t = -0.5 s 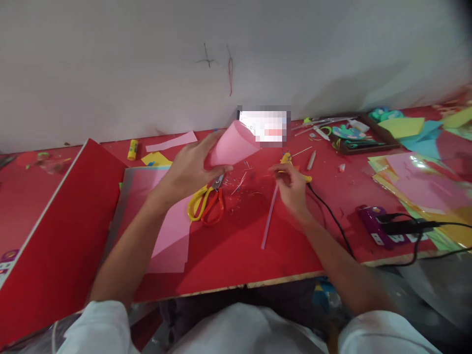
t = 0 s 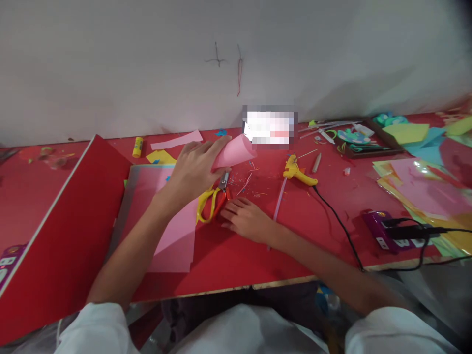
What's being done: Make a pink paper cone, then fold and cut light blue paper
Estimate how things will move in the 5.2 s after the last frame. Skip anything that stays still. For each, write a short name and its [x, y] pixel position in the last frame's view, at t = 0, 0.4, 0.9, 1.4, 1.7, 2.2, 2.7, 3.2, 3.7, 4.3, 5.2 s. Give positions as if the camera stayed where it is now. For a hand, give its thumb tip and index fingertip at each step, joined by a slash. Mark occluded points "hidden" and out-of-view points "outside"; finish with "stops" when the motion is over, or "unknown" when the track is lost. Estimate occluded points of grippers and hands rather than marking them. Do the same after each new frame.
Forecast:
pink paper cone: [230, 153] [227, 154] [211, 145] [221, 171] [239, 188] [247, 184] [223, 157] [219, 155] [220, 157] [218, 162] [217, 167]
scissors with yellow and red handles: [217, 198] [228, 197] [248, 182] [277, 173] [274, 171] [285, 172] [267, 180] [261, 180] stops
left hand: [225, 166]/[230, 138] [225, 167]/[229, 136] [215, 161]/[213, 128] [219, 185]/[226, 153] [233, 196]/[247, 166] [240, 188]/[255, 169] [220, 170]/[222, 152] [226, 169]/[217, 147] [228, 173]/[220, 151] [225, 178]/[222, 148] [222, 183]/[223, 160]
right hand: [221, 224]/[221, 216] [232, 205]/[229, 187] [251, 190]/[253, 181] [255, 184]/[266, 184] [253, 185]/[264, 182] [261, 179]/[263, 180] [255, 187]/[266, 185] [253, 190]/[268, 188] [253, 189]/[272, 189] [255, 188]/[272, 186] [254, 194]/[271, 188]

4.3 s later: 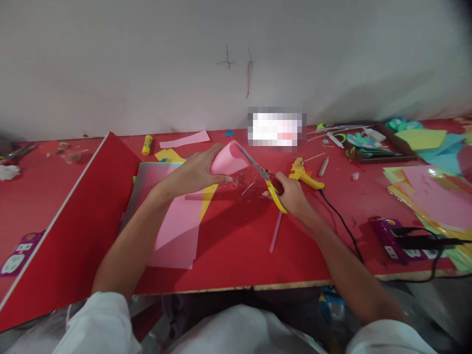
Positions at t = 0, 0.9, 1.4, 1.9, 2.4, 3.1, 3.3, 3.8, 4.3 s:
pink paper cone: [225, 161] [223, 166] [220, 167] [233, 178] [246, 192] [253, 186] [248, 181] [224, 149] [227, 148]
scissors with yellow and red handles: [268, 180] [266, 183] [266, 183] [269, 182] [265, 187] [280, 179] [280, 179] [276, 177] [268, 179]
left hand: [231, 178]/[229, 148] [227, 182]/[229, 160] [224, 183]/[224, 161] [239, 192]/[236, 170] [251, 194]/[249, 177] [238, 192]/[252, 173] [238, 187]/[247, 172] [226, 164]/[221, 140] [229, 161]/[223, 137]
right hand: [260, 189]/[277, 188] [259, 195]/[276, 190] [259, 194]/[276, 189] [258, 191]/[270, 188] [253, 199]/[263, 193] [261, 187]/[271, 189] [261, 184]/[274, 187] [263, 185]/[275, 184] [259, 188]/[273, 189]

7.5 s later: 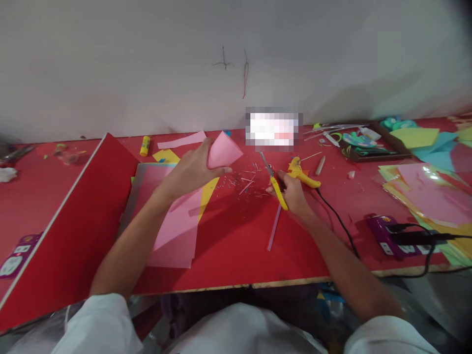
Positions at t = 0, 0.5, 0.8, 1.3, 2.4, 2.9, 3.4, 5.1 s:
pink paper cone: [221, 153] [226, 161] [221, 187] [218, 198] [218, 199] [218, 195] [226, 162] [192, 155]
scissors with yellow and red handles: hidden [271, 178] [264, 185] [262, 188] [263, 189] [266, 187] [269, 183] hidden
left hand: [232, 170]/[220, 144] [232, 179]/[225, 152] [221, 208]/[237, 182] [212, 220]/[229, 202] [209, 227]/[236, 206] [214, 220]/[235, 197] [230, 173]/[230, 144] [239, 166]/[248, 173]

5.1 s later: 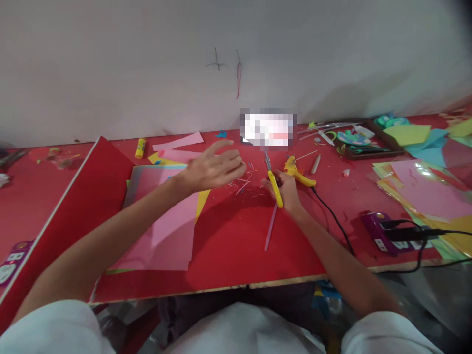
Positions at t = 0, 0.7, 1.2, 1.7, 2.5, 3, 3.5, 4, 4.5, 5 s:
pink paper cone: [184, 157] [203, 171] [203, 171] [213, 161] [202, 124] [201, 126] [202, 122] [202, 122] [202, 122] [175, 140]
left hand: [233, 167]/[243, 174] [198, 137]/[204, 115] [216, 148]/[209, 106] [162, 137]/[177, 131] [207, 154]/[202, 146] unknown

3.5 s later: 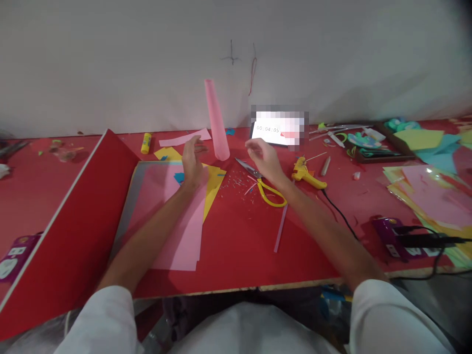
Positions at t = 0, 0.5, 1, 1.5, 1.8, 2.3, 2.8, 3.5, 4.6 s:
pink paper cone: [216, 121] [216, 121] [216, 121] [186, 135] [207, 135] [225, 149] [234, 160] [232, 159] [230, 173]
scissors with yellow and red handles: [263, 181] [263, 181] [263, 181] [262, 178] [269, 169] [278, 175] [277, 174] [281, 178] [283, 178]
left hand: [199, 145]/[204, 136] [233, 141]/[254, 120] [257, 144]/[263, 140] [217, 137]/[212, 139] [210, 148]/[203, 132] [230, 170]/[231, 148] [234, 182]/[238, 167] [228, 181]/[238, 165] [221, 188]/[234, 183]
right hand: [248, 148]/[246, 146] [256, 185]/[248, 164] [256, 184]/[246, 182] [272, 189]/[271, 184] [278, 180]/[279, 173] [266, 180]/[278, 177] [267, 183]/[284, 182] stops

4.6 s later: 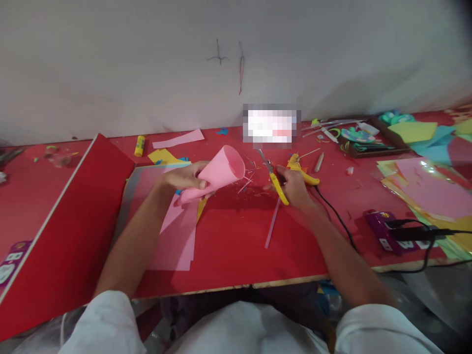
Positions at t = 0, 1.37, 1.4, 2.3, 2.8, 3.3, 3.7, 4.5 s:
pink paper cone: [215, 174] [216, 113] [216, 113] [215, 113] stops
scissors with yellow and red handles: [273, 176] [252, 182] [252, 182] [245, 181] [248, 175] stops
left hand: [207, 189]/[224, 184] [236, 141]/[244, 139] [238, 142]/[245, 140] [230, 135]/[215, 117] [177, 149]/[175, 136] [194, 186]/[205, 173] [185, 181]/[191, 173] [188, 177]/[186, 165]
right hand: [259, 182]/[274, 182] [259, 186]/[261, 181] [259, 186]/[261, 181] [251, 187]/[251, 182] [253, 179]/[251, 171] [251, 182]/[244, 180] [250, 184]/[243, 182] [248, 185]/[242, 185]

